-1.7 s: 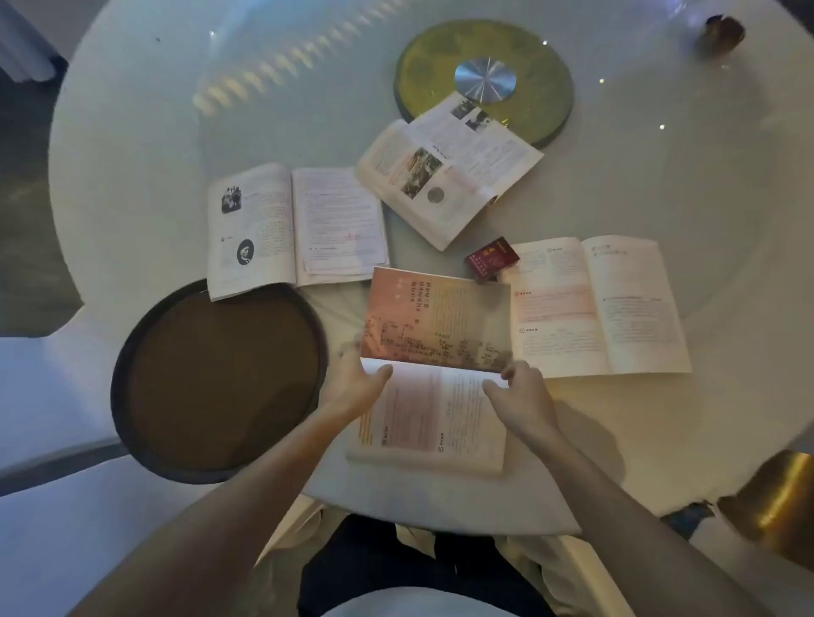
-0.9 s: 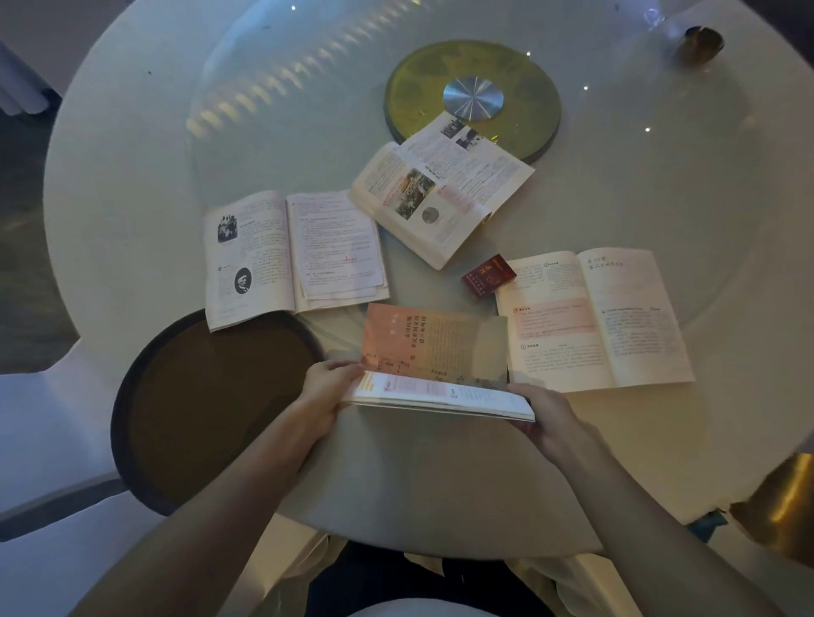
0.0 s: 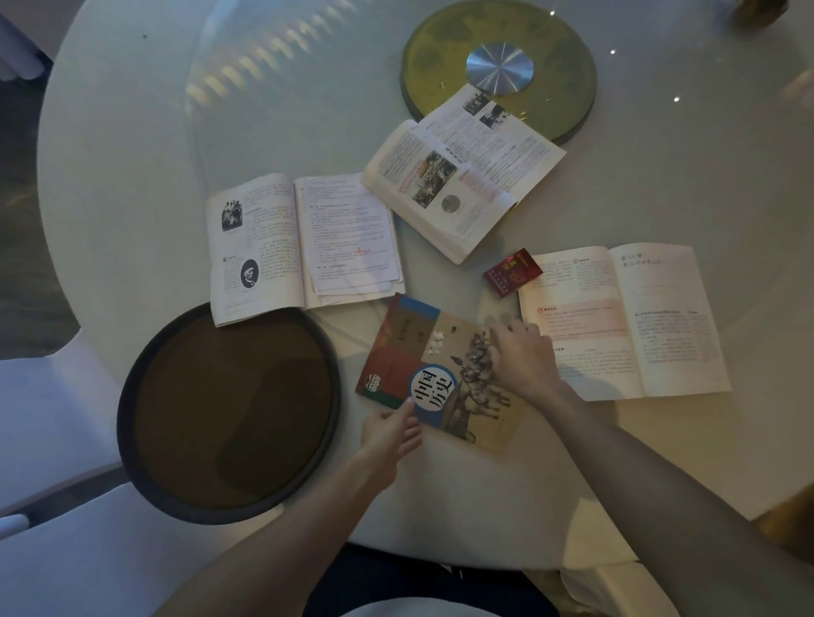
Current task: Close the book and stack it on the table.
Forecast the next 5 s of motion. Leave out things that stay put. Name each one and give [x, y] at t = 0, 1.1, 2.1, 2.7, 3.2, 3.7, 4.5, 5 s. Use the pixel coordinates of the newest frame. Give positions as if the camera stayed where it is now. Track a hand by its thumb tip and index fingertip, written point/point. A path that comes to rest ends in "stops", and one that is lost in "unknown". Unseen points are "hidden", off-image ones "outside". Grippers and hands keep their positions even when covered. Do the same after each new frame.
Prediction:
Chinese history textbook with horse chariot cover: [441, 375] [447, 357] [450, 356] [450, 356] [450, 356] [450, 356] [450, 356] hidden
world history book with plain pink and tan cover: [627, 322] [627, 322] [634, 325] [684, 330] [668, 342] [663, 356] [510, 344] [448, 362]
left hand: [414, 402]/[407, 413] [445, 347]/[434, 332] [576, 354]/[546, 353] [659, 337]/[645, 320] [682, 344]/[654, 337] [626, 354]/[616, 352] [454, 343]/[453, 342] [395, 373]/[394, 373]
right hand: [494, 350]/[495, 322] [514, 380]/[508, 375] [706, 359]/[717, 371] [731, 387]/[725, 384] [722, 385]/[698, 386] [715, 382]/[702, 387] [563, 361]/[552, 349] [498, 367]/[498, 371]

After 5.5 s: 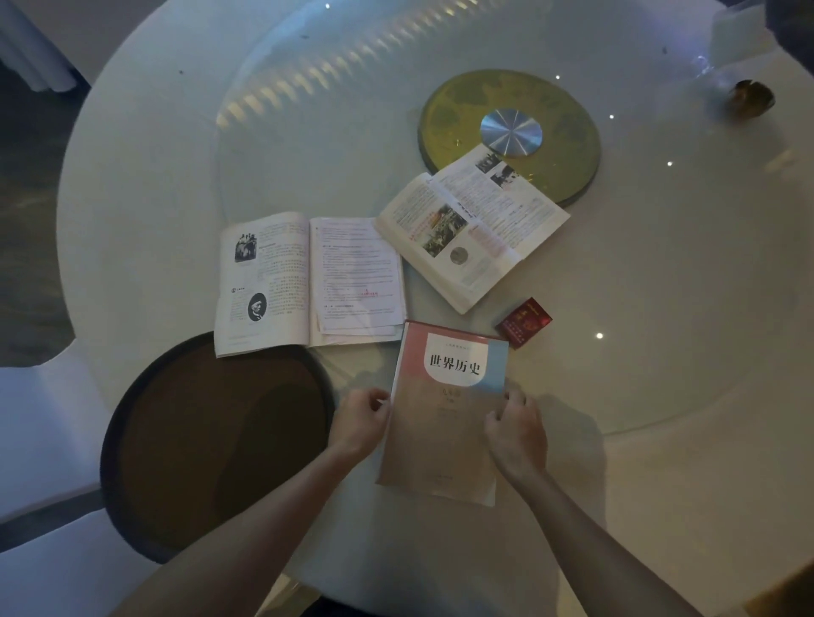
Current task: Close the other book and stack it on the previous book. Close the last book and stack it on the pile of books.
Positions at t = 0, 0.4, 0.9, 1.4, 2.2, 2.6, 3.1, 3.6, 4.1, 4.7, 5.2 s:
world history textbook with blue warship cover: [310, 282] [310, 283] [314, 290] [318, 288] [344, 313] [377, 325] [444, 387] [446, 408] [443, 379] [432, 391] [432, 391]
left hand: [385, 401]/[387, 396] [284, 309]/[264, 299] [234, 291]/[227, 305] [253, 271]/[243, 265] [342, 324]/[346, 319] [318, 341]/[309, 344] [388, 394]/[390, 394] [394, 413]/[392, 414] [397, 377]/[394, 375] [426, 241]/[411, 261] [447, 219]/[438, 232]
right hand: [494, 413]/[500, 400] [394, 309]/[397, 308] [383, 293]/[387, 301] [363, 305]/[372, 293] [364, 303]/[358, 311] [396, 331]/[390, 310] [484, 413]/[475, 402] [490, 435]/[495, 439] [485, 397]/[492, 406] [542, 234]/[545, 233] [529, 213]/[543, 206]

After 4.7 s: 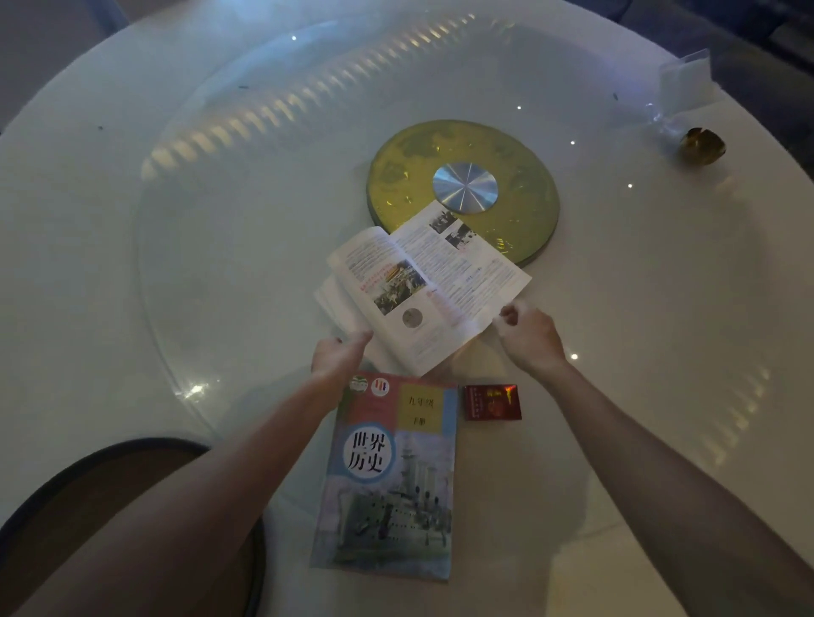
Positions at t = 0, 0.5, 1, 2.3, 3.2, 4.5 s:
Chinese history textbook with golden relief cover: [424, 286] [423, 285] [443, 281] [412, 366] [395, 470] [396, 406]
left hand: [368, 326]/[356, 345] [394, 297]/[386, 309] [429, 253]/[407, 255] [359, 368]/[359, 359] [337, 499]/[346, 472] [351, 427]/[359, 416]
right hand: [498, 315]/[502, 310] [486, 281]/[502, 270] [504, 303]/[511, 299] [468, 376]/[450, 369] [451, 494]/[442, 491] [450, 425]/[435, 429]

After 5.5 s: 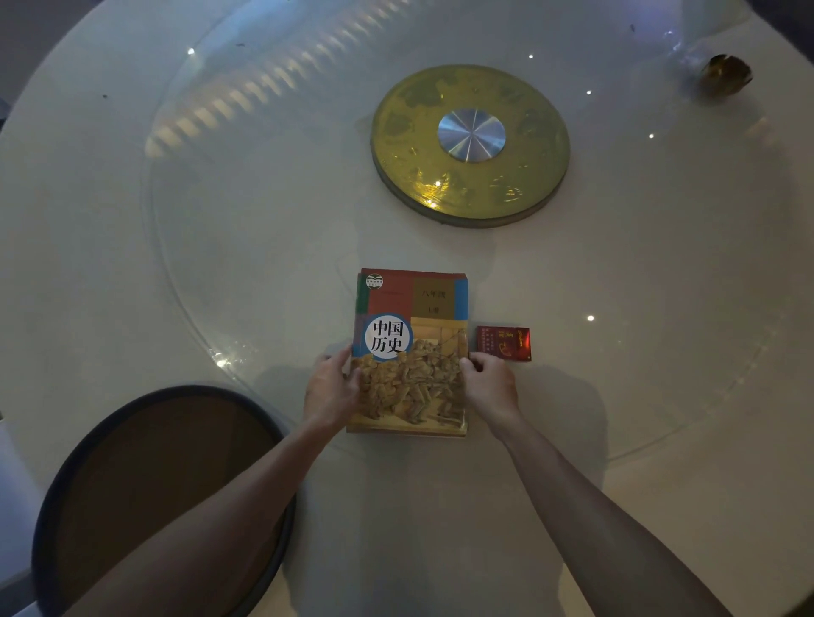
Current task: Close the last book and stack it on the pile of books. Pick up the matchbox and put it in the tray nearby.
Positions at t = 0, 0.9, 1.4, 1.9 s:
small red matchbox: [504, 343] [517, 348] [401, 339] [228, 449]
left hand: [361, 366]/[351, 339] [503, 344]/[491, 338] [387, 349]/[375, 341] [203, 473]/[193, 463]
right hand: [467, 359]/[458, 370] [534, 362]/[536, 333] [421, 335]/[427, 323] [238, 438]/[253, 420]

